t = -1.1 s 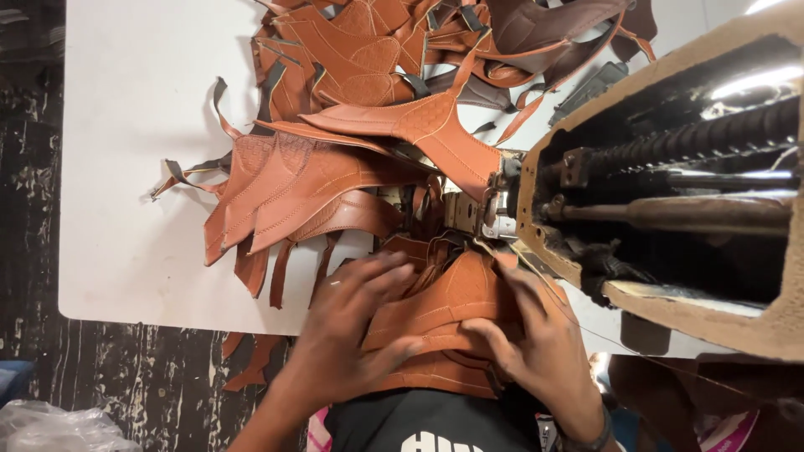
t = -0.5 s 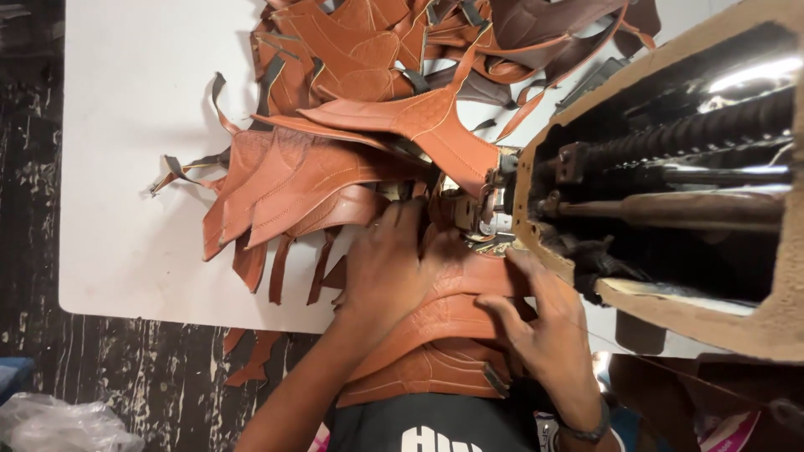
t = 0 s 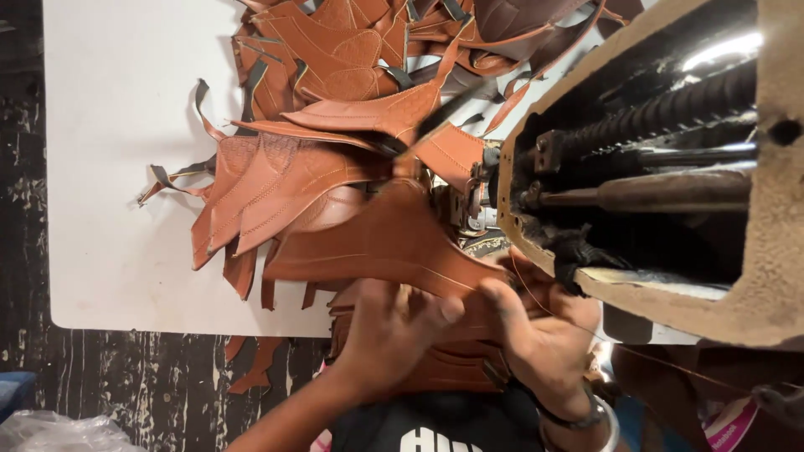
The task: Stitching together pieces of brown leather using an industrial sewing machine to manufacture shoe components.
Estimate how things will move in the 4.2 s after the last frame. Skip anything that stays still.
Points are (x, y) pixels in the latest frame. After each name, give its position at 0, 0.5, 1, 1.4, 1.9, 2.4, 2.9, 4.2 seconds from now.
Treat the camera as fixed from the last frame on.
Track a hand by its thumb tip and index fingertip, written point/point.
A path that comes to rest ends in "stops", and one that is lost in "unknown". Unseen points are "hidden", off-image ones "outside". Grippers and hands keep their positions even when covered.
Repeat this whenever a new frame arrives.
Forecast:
brown leather sandal upper: (389, 239) (372, 162) (387, 141) (387, 139) (399, 97) (406, 110) (406, 110) hidden
brown leather sandal upper: hidden (422, 318) (422, 318) (422, 318) (421, 314) (422, 348) (390, 169) (466, 84)
brown leather sandal upper: hidden hidden hidden hidden hidden hidden (416, 320) (429, 334)
left hand: (470, 306)/(453, 291) (446, 232)/(445, 219) (452, 218)/(444, 205) (447, 215)/(443, 196) (454, 175)/(442, 166) (433, 236)/(425, 220) (441, 228)/(441, 216) (433, 198)/(429, 215)
right hand: (495, 283)/(512, 253) (468, 283)/(481, 259) (469, 278)/(476, 259) (467, 277)/(472, 269) (477, 331)/(492, 288) (509, 366)/(531, 328) (464, 281)/(488, 241) (493, 361)/(520, 323)

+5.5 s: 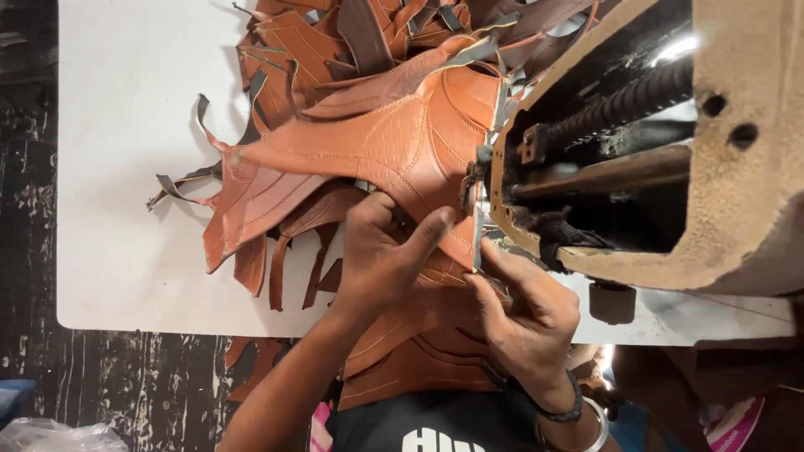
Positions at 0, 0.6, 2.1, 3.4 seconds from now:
brown leather sandal upper: (392, 148) (392, 98) (419, 77) (419, 77)
brown leather sandal upper: (415, 316) (417, 309) (381, 200) (387, 125)
left hand: (450, 214)/(446, 206) (455, 162)/(448, 150) (433, 234)/(425, 240) (452, 190)/(432, 166)
right hand: (470, 275)/(486, 243) (470, 330)/(486, 270) (472, 288)/(493, 262) (475, 270)/(488, 245)

